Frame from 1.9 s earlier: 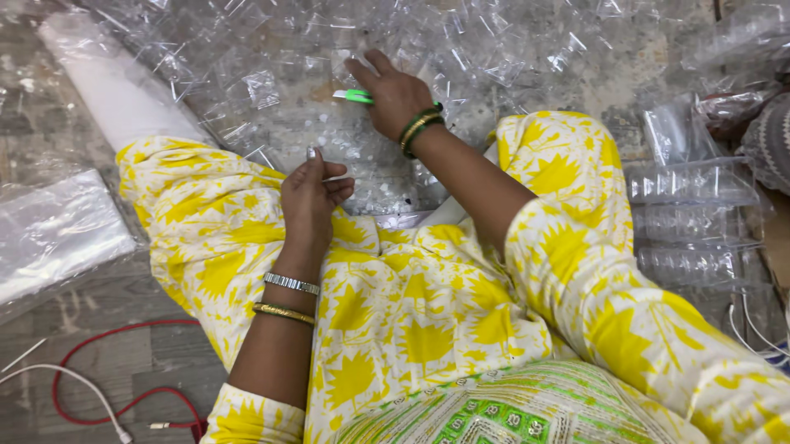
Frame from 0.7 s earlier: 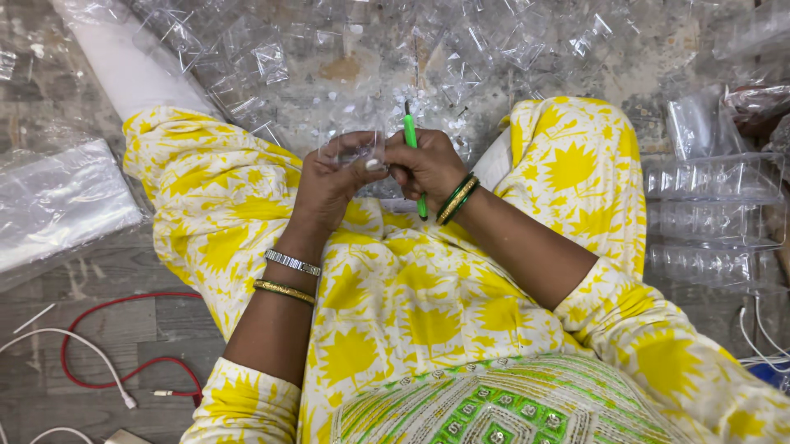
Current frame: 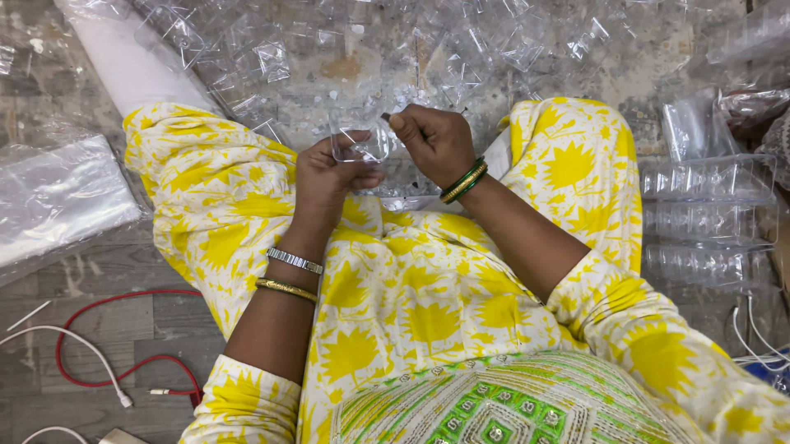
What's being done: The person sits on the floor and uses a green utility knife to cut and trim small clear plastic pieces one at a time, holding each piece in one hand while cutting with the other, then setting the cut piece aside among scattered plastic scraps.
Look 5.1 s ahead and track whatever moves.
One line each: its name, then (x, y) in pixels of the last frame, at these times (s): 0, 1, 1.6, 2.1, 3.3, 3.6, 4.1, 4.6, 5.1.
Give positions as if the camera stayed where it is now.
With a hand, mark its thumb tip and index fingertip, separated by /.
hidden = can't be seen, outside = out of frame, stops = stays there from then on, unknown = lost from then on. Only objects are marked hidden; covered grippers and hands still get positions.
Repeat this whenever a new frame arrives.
green utility knife: (395, 123) (411, 131) (391, 135) (407, 136) (381, 142) (347, 176) (442, 88) (445, 61) (428, 60)
small clear plastic cup: (360, 139) (358, 163) (356, 159) (345, 152) (325, 155) (318, 155) (425, 55) hidden hidden
left hand: (365, 161)/(365, 138) (345, 136)/(356, 151) (321, 133)/(340, 146) (320, 129)/(333, 139) (294, 131)/(313, 149) (284, 136)/(301, 152) (302, 129)/(313, 125) (319, 132)/(319, 131) (321, 139)/(320, 135)
right hand: (390, 119)/(403, 135) (382, 138)/(393, 138) (389, 128)/(394, 137) (382, 142)/(392, 151) (378, 139)/(385, 165) (353, 164)/(356, 199) (431, 93)/(429, 66) (449, 65)/(446, 51) (414, 61)/(418, 50)

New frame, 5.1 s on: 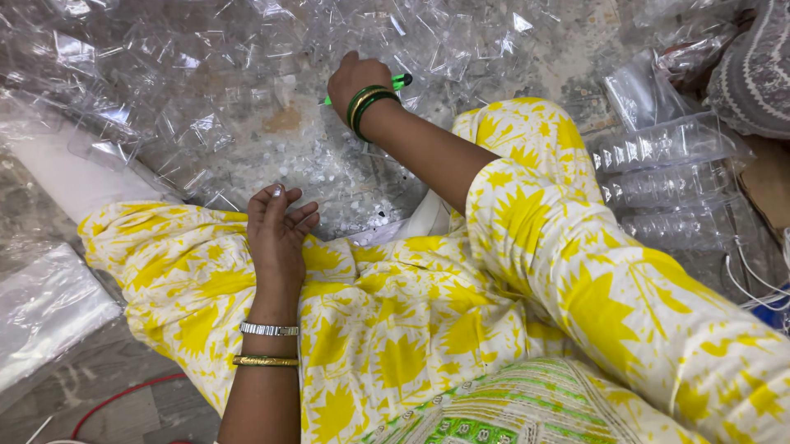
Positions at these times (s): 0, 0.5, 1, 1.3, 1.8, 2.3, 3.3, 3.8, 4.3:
green utility knife: (367, 90) (349, 130) (341, 181) (331, 198) (316, 213) (351, 176) (330, 203) (317, 211) (319, 190)
small clear plastic cup: hidden (312, 159) (307, 208) (294, 215) (283, 205) (315, 210) (298, 219) (287, 212) (290, 203)
left hand: (279, 194)/(279, 189) (279, 191)/(281, 175) (264, 184)/(293, 209) (257, 192)/(283, 208) (235, 208)/(263, 210) (275, 192)/(295, 194) (282, 194)/(296, 208) (251, 197)/(272, 206) (273, 202)/(276, 205)
right hand: (354, 94)/(355, 83) (327, 153)/(334, 145) (338, 175)/(344, 178) (325, 197)/(350, 199) (314, 212)/(324, 231) (329, 182)/(341, 179) (327, 207)/(348, 214) (310, 214)/(322, 223) (316, 194)/(336, 207)

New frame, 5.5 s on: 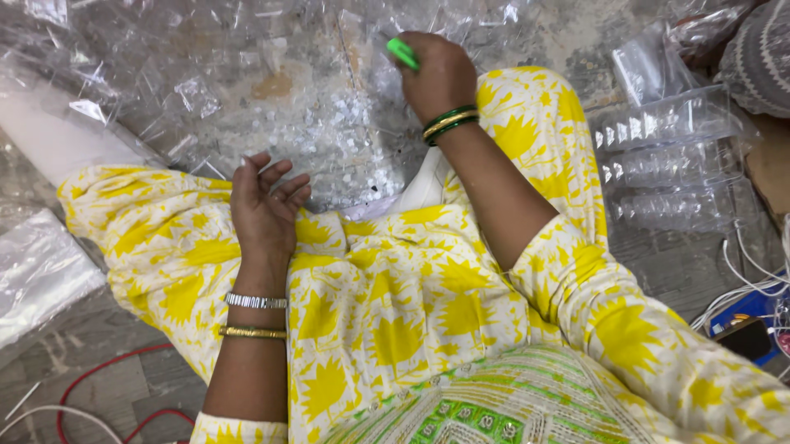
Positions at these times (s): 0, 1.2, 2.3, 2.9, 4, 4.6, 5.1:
green utility knife: (404, 54) hidden (325, 159) (323, 170) (348, 148) (319, 152) (360, 128)
small clear plastic cup: hidden hidden (302, 194) (287, 191) (300, 183) (288, 168) (304, 172)
left hand: (245, 165)/(265, 160) (264, 159)/(283, 159) (256, 149)/(296, 185) (227, 160)/(269, 180) (275, 156)/(289, 165) (251, 161)/(271, 173) (273, 156)/(289, 160)

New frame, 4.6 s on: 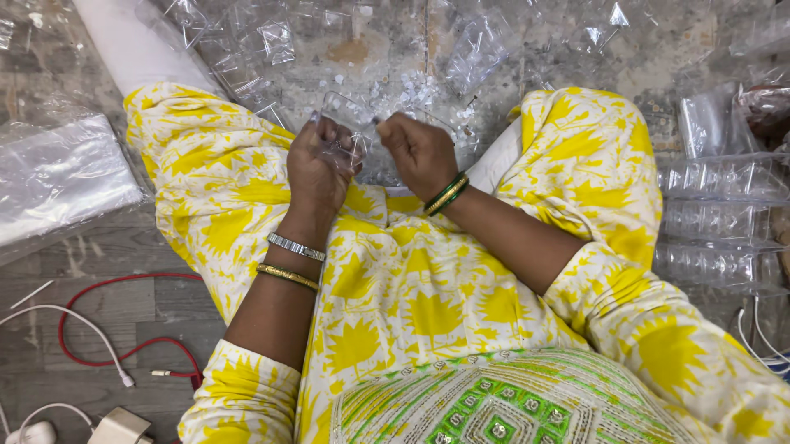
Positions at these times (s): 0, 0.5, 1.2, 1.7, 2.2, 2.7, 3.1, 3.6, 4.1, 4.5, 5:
green utility knife: (381, 125) (426, 112) (434, 125) (551, 37) (529, 39) (509, 10) (494, 25) (482, 46) (454, 107) (433, 132) (390, 117)
small clear plastic cup: (343, 133) (361, 141) (382, 146) (517, 44) hidden hidden hidden hidden hidden hidden hidden
small clear plastic cup: hidden hidden hidden hidden hidden hidden hidden hidden hidden (372, 146) (351, 148)
left hand: (311, 118)/(327, 134) (336, 117)/(349, 125) (351, 120)/(356, 136) (323, 109)/(352, 120) (334, 118)/(353, 125) (334, 124)/(349, 128) (334, 125)/(349, 129) (346, 126)/(360, 131) (347, 126)/(360, 131) (331, 113)/(360, 130) (314, 110)/(341, 135)
right hand: (378, 133)/(387, 145) (394, 114)/(400, 120) (402, 115)/(409, 119) (524, 19)/(524, 42) (505, 19)/(514, 35) outside/(497, 0) (473, 35)/(500, 7) (473, 62)/(486, 50) (447, 126)/(451, 115) (401, 138)/(404, 118) (392, 117)/(409, 138)

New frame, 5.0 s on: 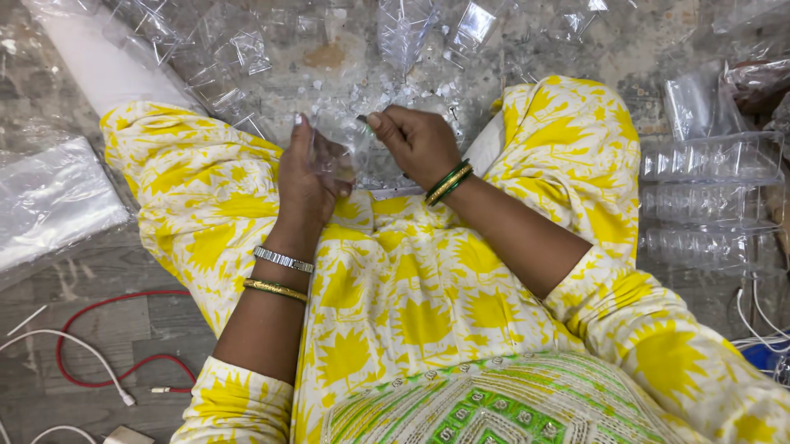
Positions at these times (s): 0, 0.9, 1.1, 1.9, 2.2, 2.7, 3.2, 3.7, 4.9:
green utility knife: (369, 121) (410, 113) (407, 119) (419, 113) (413, 92) (387, 149) (364, 125) (386, 115) outside
small clear plastic cup: (333, 154) (382, 150) (376, 155) (344, 139) (333, 139) (320, 146) (318, 136) (323, 136) outside
left hand: (293, 119)/(322, 141) (336, 136)/(354, 149) (334, 140)/(347, 147) (337, 150)/(326, 113) (308, 127)/(331, 121) (293, 128)/(325, 137) (285, 130)/(308, 132) (291, 126)/(303, 125) (286, 118)/(336, 126)
right hand: (370, 120)/(390, 140) (381, 120)/(383, 115) (380, 117)/(385, 110) (391, 109)/(389, 109) (400, 98)/(390, 111) (364, 143)/(376, 156) (366, 124)/(376, 159) (378, 115)/(382, 152) outside

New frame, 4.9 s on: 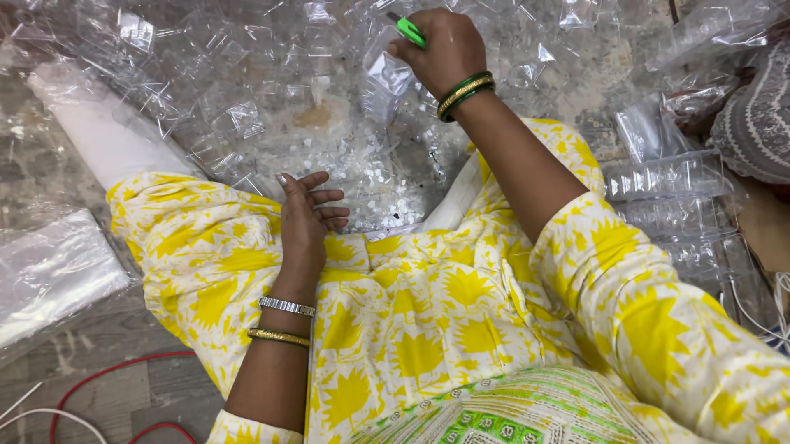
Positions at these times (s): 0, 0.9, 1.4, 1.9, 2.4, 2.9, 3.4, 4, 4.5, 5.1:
green utility knife: (410, 32) (435, 85) (436, 86) (463, 63) (399, 176) (377, 176) (384, 160) (390, 175) (367, 172) (376, 181)
small clear plastic cup: hidden hidden hidden (433, 75) (349, 200) (344, 197) (344, 184) (342, 192) (337, 195) (358, 221)
left hand: (282, 175)/(327, 177) (318, 191)/(358, 189) (341, 208)/(278, 159) (359, 214)/(343, 187) (312, 187)/(335, 183) (303, 180)/(344, 189) (311, 180)/(324, 189) (308, 183)/(326, 190) (308, 188)/(328, 205) (334, 180)/(355, 219)
right hand: (393, 46)/(413, 39) (427, 98)/(435, 83) (428, 103)/(437, 80) (451, 81)/(454, 75) (377, 178)/(372, 177) (381, 169)/(383, 185) (375, 159)/(366, 159) (367, 193)/(354, 160) (367, 172)/(371, 186) (377, 178)/(384, 184)

